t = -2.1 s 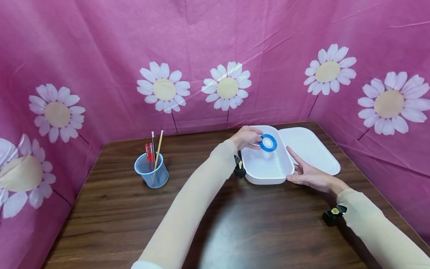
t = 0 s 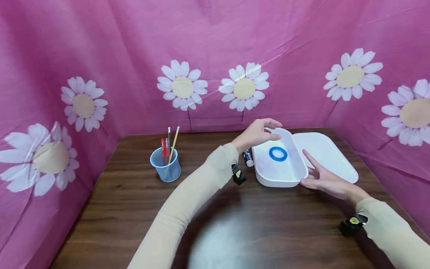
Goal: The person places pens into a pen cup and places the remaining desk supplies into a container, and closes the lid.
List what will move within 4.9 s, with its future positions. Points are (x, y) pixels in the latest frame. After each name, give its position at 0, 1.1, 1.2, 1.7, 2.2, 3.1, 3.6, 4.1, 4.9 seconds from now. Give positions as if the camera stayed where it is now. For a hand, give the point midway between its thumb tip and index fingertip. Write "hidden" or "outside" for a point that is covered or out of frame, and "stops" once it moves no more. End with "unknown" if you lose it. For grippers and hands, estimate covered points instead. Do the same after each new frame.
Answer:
blue and white glue stick: hidden (231, 164) (231, 164) (231, 165) (231, 165) (250, 151) (270, 138) (281, 146) (289, 164)
left hand: (288, 132) (239, 160) (239, 160) (239, 163) (238, 163) (258, 144) (279, 129) (289, 138) (294, 155)

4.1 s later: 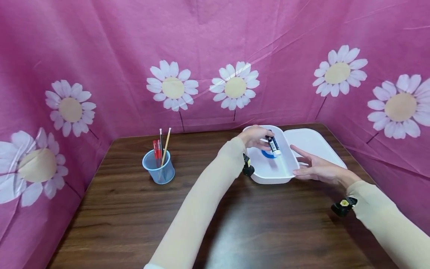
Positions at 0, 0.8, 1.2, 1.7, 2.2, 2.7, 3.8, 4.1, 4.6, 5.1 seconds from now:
blue and white glue stick: (273, 143) (280, 161) (282, 163) stops
left hand: (280, 136) (286, 152) (287, 155) (286, 154) (271, 140) (242, 142) (247, 150) (248, 150) (247, 154) (246, 153)

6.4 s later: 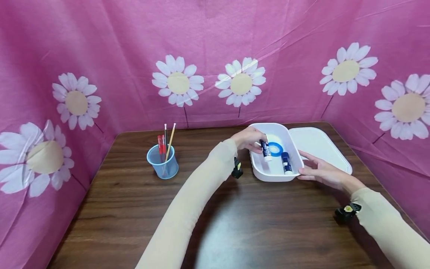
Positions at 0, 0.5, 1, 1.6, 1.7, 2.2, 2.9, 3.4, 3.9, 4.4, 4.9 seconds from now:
blue and white glue stick: (265, 148) (270, 155) (270, 160) (270, 161) (270, 161) (279, 161) stops
left hand: (274, 142) (279, 148) (278, 150) (276, 151) (276, 151) (276, 149) (275, 136) (262, 144) (261, 151) stops
right hand: (305, 161) (304, 161) (304, 162) (304, 162) (304, 162) (304, 162) (305, 159) (306, 158) (305, 161) (307, 161) (360, 157)

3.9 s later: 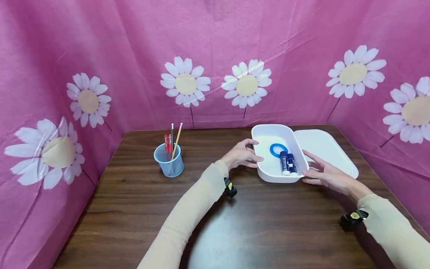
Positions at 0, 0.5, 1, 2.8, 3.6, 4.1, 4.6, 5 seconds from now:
white container lid: (325, 154) (325, 154) (325, 154) (330, 151) (328, 146) (331, 136) (332, 118) (308, 118)
left hand: (266, 152) (266, 151) (267, 151) (267, 150) (267, 150) (267, 149) (288, 132) (291, 118)
right hand: (311, 162) (313, 163) (368, 160) (350, 163) (334, 169) (339, 164) (343, 152) (337, 151)

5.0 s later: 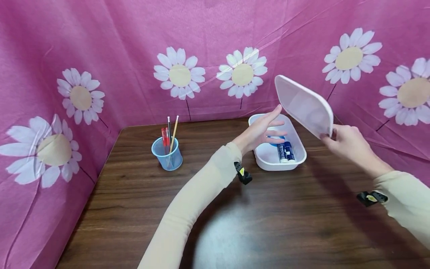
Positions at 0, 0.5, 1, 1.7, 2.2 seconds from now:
white container lid: (304, 107) (280, 122) (282, 126) (275, 137) (275, 138)
left hand: (287, 107) (282, 116) (274, 136) (264, 147) (264, 146)
right hand: (333, 138) (312, 142) (302, 149) (294, 160) (295, 159)

